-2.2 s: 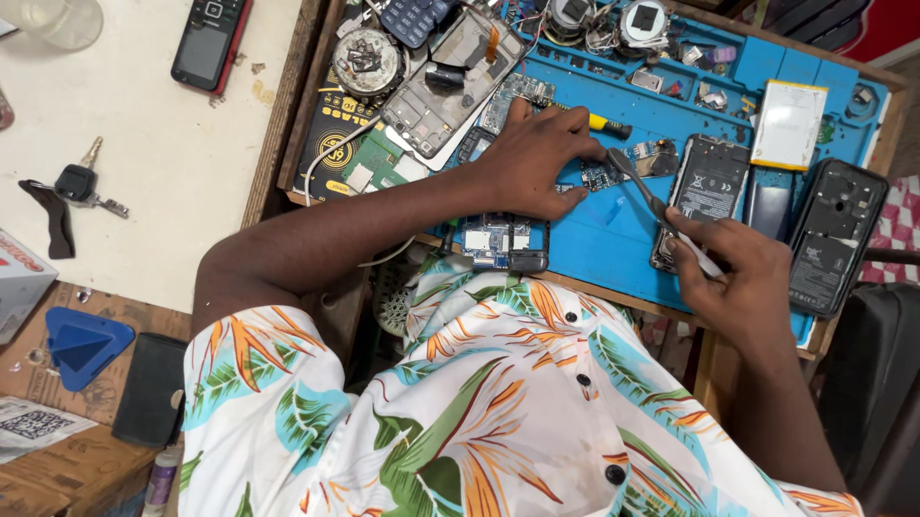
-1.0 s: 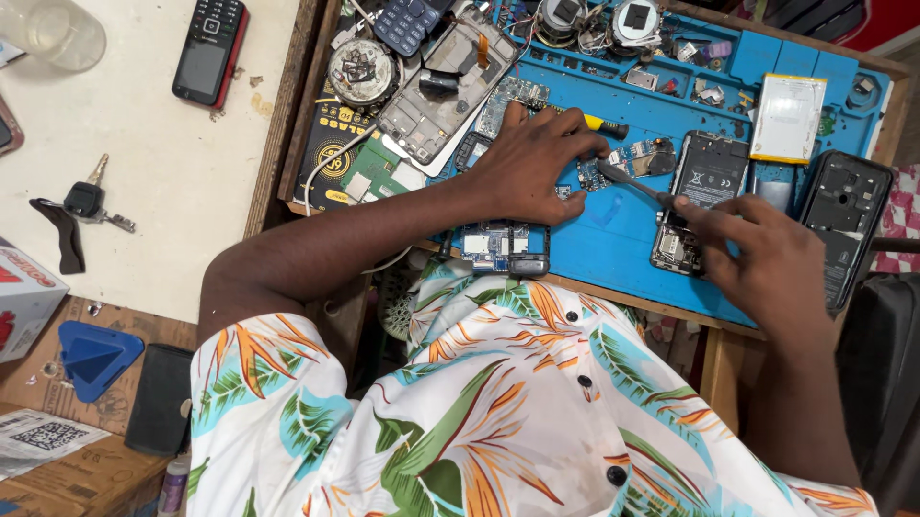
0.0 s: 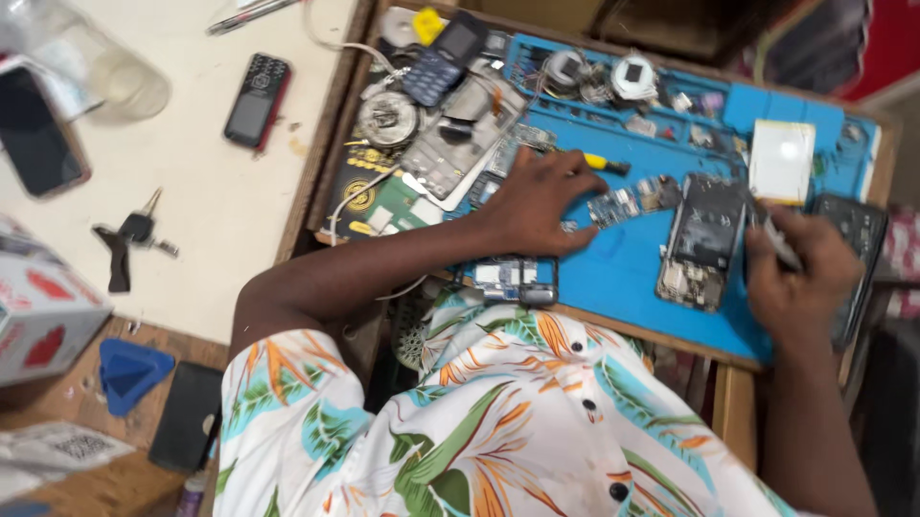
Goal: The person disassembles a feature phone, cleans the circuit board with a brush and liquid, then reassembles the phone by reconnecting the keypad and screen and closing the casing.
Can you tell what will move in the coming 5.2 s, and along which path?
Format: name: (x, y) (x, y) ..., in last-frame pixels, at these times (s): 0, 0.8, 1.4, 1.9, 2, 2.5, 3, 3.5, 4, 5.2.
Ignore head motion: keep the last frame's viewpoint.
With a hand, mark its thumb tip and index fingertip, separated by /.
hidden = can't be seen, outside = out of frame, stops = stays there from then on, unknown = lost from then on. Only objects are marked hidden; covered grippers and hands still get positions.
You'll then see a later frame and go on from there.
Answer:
grey toothbrush: (762, 223) (760, 195) (750, 199) (748, 198) (746, 197) (743, 205) (740, 204) (744, 198) (742, 205) (699, 250)
feature phone circuit board with screen: (632, 201) (622, 206) (615, 209) (614, 191) (614, 184) (619, 177) (617, 194) (617, 194) (620, 182) (619, 190)
left hand: (587, 239)/(595, 192) (678, 216)/(699, 160) (654, 206)/(655, 176) (646, 170)/(641, 141) (644, 156)/(636, 129) (644, 135)/(624, 122) (576, 173)/(614, 131) (593, 184)/(639, 153) (602, 201)/(632, 165) (620, 213)/(617, 190)
right hand: (752, 235)/(762, 222) (759, 222)/(774, 205) (745, 224)/(764, 206) (750, 228)/(765, 212) (748, 226)/(764, 213) (745, 230)/(759, 211) (745, 232)/(758, 213) (749, 235)/(760, 216) (745, 229)/(760, 211) (711, 286)/(712, 263)

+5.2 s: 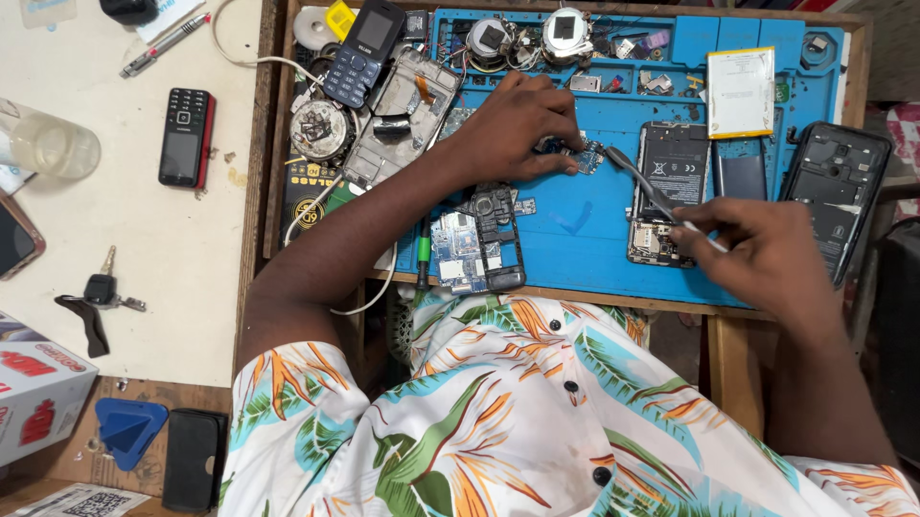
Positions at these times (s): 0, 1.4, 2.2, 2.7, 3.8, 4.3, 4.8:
grey toothbrush: (663, 203) (637, 194) (632, 200) (623, 198) (616, 196) (614, 196) (684, 139)
right hand: (680, 239)/(678, 215) (641, 230)/(645, 212) (638, 238)/(641, 221) (627, 240)/(627, 223) (619, 258)/(619, 238) (616, 256)/(618, 236) (673, 184)/(690, 167)

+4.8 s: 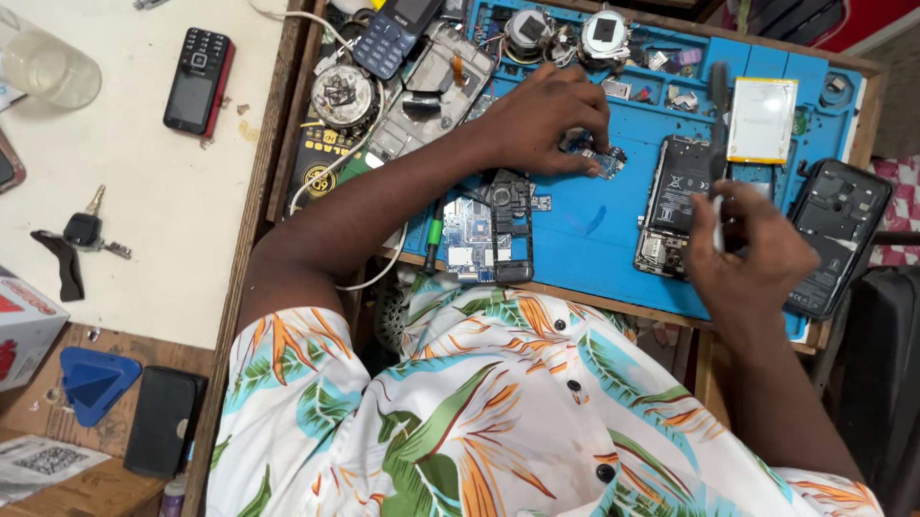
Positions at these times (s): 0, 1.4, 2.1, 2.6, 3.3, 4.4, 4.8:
grey toothbrush: (717, 161) (682, 166) (653, 220) (636, 219) (636, 216) (655, 213) (649, 221)
feature phone circuit board with screen: (592, 152) (585, 180) (585, 178) stops
left hand: (590, 180)/(590, 153) (546, 157)/(580, 155) (564, 187)/(576, 158) (573, 178)/(572, 157) (575, 181)/(572, 157) (577, 179)/(580, 135) (579, 177)/(594, 140)
right hand: (701, 202)/(719, 187) (675, 198)/(695, 189) (676, 245)/(676, 225) (670, 247)/(660, 227) (668, 240)/(660, 224) (681, 236)/(680, 217) (671, 241)/(673, 228)

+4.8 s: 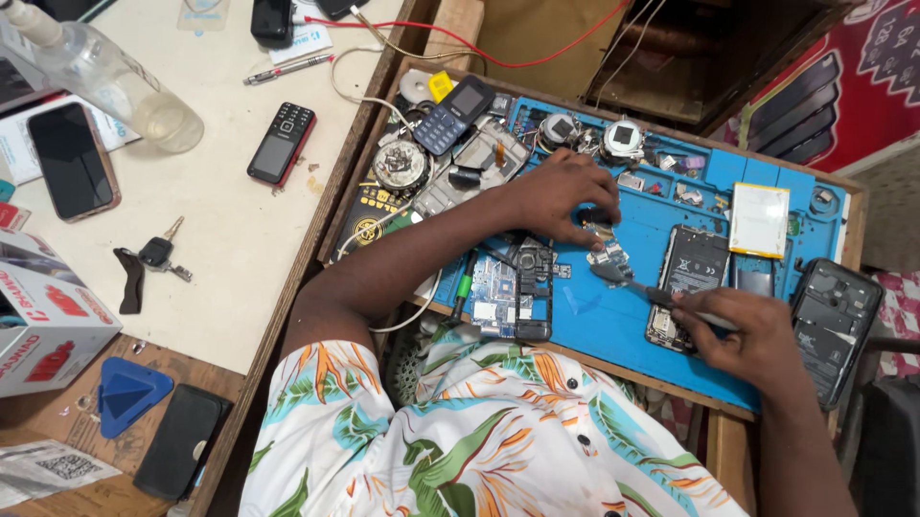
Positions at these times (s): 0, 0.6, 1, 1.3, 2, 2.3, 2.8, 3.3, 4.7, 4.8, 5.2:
grey toothbrush: (660, 296) (681, 281) (694, 258) (689, 256) hidden hidden hidden hidden hidden hidden hidden
feature phone circuit board with screen: (604, 248) (606, 249) (610, 248) (608, 244) (608, 241) (608, 238) (614, 234) (632, 220) (652, 263) stops
left hand: (596, 252)/(610, 221) (598, 252)/(610, 226) (595, 249)/(603, 227) (596, 242)/(609, 225) (581, 258)/(635, 219) (583, 255)/(638, 215) (600, 237)/(643, 217) (617, 213)/(626, 212) (618, 247)/(630, 246) stops
right hand: (680, 315)/(681, 303) (699, 300)/(704, 281) (707, 281)/(719, 265) (701, 278)/(713, 268) (621, 274)/(637, 229) (612, 266)/(626, 236) (645, 254)/(647, 245) (644, 251)/(654, 246) (650, 251)/(644, 227) (654, 251)/(649, 224) (651, 255)/(645, 239)

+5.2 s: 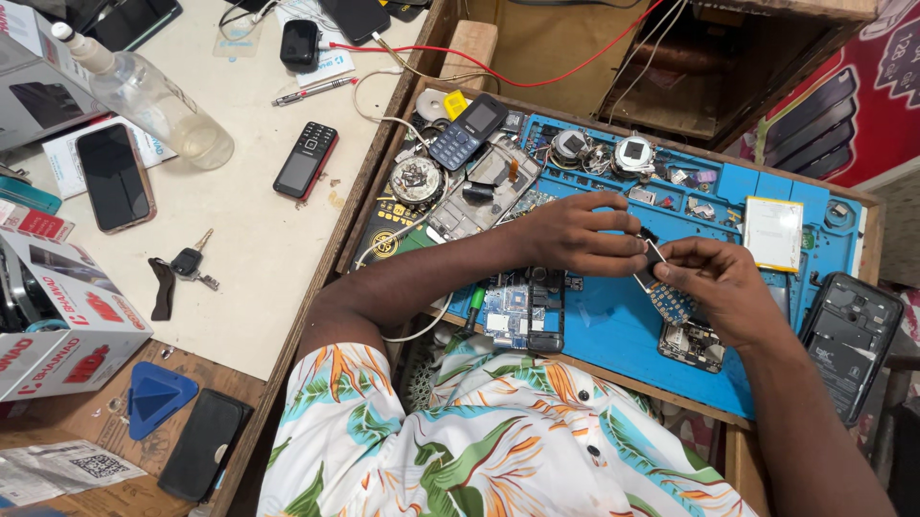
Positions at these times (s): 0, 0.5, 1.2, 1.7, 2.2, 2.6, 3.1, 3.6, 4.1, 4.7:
feature phone circuit board with screen: (663, 283) (698, 256) (701, 254) (698, 254) (698, 253) (696, 256) (693, 255) (695, 253) (684, 259) (677, 269)
black phone housing frame: (546, 310) (546, 310) (571, 311) (573, 319) (602, 304) (602, 297) (595, 296) (604, 292) (596, 286) (598, 294)
left hand: (624, 263)/(637, 259) (572, 269)/(619, 244) (546, 312)/(577, 288) (538, 316)/(569, 296) (569, 287)/(596, 281) (566, 276)/(600, 265) (567, 290)/(617, 247) (555, 328)/(595, 289) (543, 319)/(583, 288) (524, 309)/(564, 264)
right hand: (663, 273)/(657, 257) (711, 242)/(711, 229) (714, 240)/(717, 228) (706, 236)/(708, 231) (710, 240)/(712, 229) (707, 244)/(712, 231) (705, 243)/(709, 234) (702, 240)/(708, 230) (693, 250)/(700, 244) (685, 261)/(690, 252)

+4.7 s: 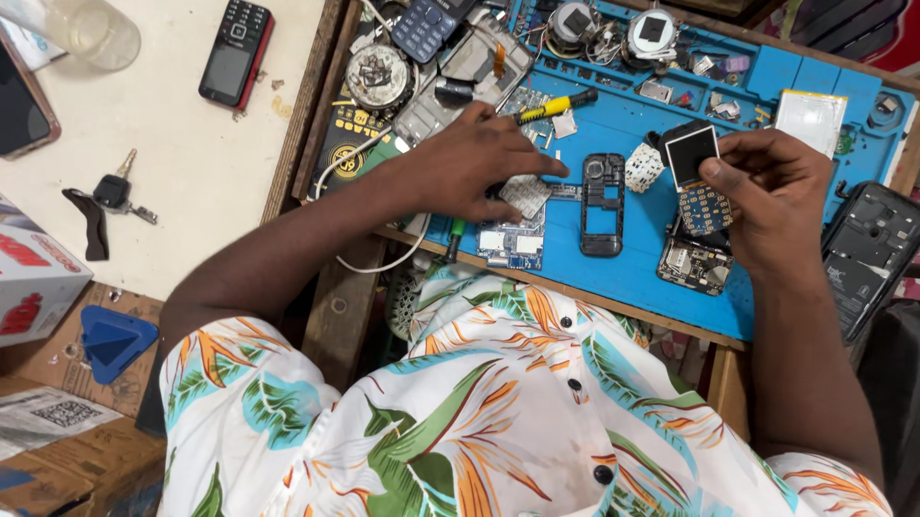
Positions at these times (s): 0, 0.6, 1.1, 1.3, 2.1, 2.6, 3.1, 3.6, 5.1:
feature phone circuit board with screen: (699, 180) (793, 185) (796, 169) (782, 176) (740, 168) (647, 203) (622, 206) (616, 215) (610, 215)
translucent rubber keypad: (525, 195) (539, 184) (537, 181) (540, 180) (553, 201) hidden hidden hidden hidden
left hand: (513, 225)/(564, 172) (534, 211)/(566, 158) (536, 207)/(562, 159) (535, 207)/(562, 157) (537, 213)/(577, 183) (560, 262)/(576, 233) (559, 265)/(581, 242) (559, 266)/(571, 244) (559, 264)/(574, 245)
right hand: (710, 170)/(719, 158) (806, 177)/(775, 165) (805, 170)/(767, 158) (783, 163)/(756, 159) (755, 149)/(730, 142) (661, 204)/(670, 143) (637, 198)/(645, 151) (635, 209)/(631, 162) (616, 228)/(620, 190)

